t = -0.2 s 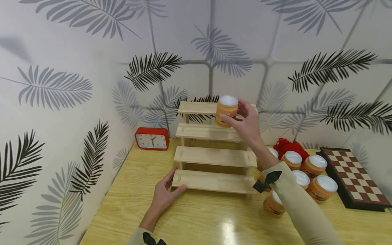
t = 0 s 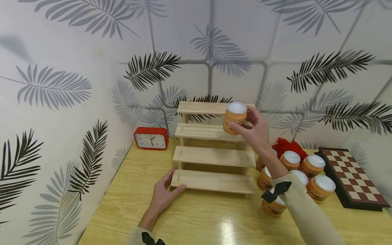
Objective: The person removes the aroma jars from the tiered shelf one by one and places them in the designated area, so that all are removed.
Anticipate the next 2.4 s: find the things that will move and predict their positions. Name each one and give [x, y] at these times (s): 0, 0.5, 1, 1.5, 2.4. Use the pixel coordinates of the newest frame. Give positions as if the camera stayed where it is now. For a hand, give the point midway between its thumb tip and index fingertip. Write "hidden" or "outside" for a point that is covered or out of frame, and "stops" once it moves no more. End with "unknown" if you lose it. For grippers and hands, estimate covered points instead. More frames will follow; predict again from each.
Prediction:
orange aroma jar with white lid: [235, 118] [268, 139] [299, 171] [319, 193] [305, 208]
right hand: [233, 115] [263, 136] [293, 163] [311, 187] [300, 200]

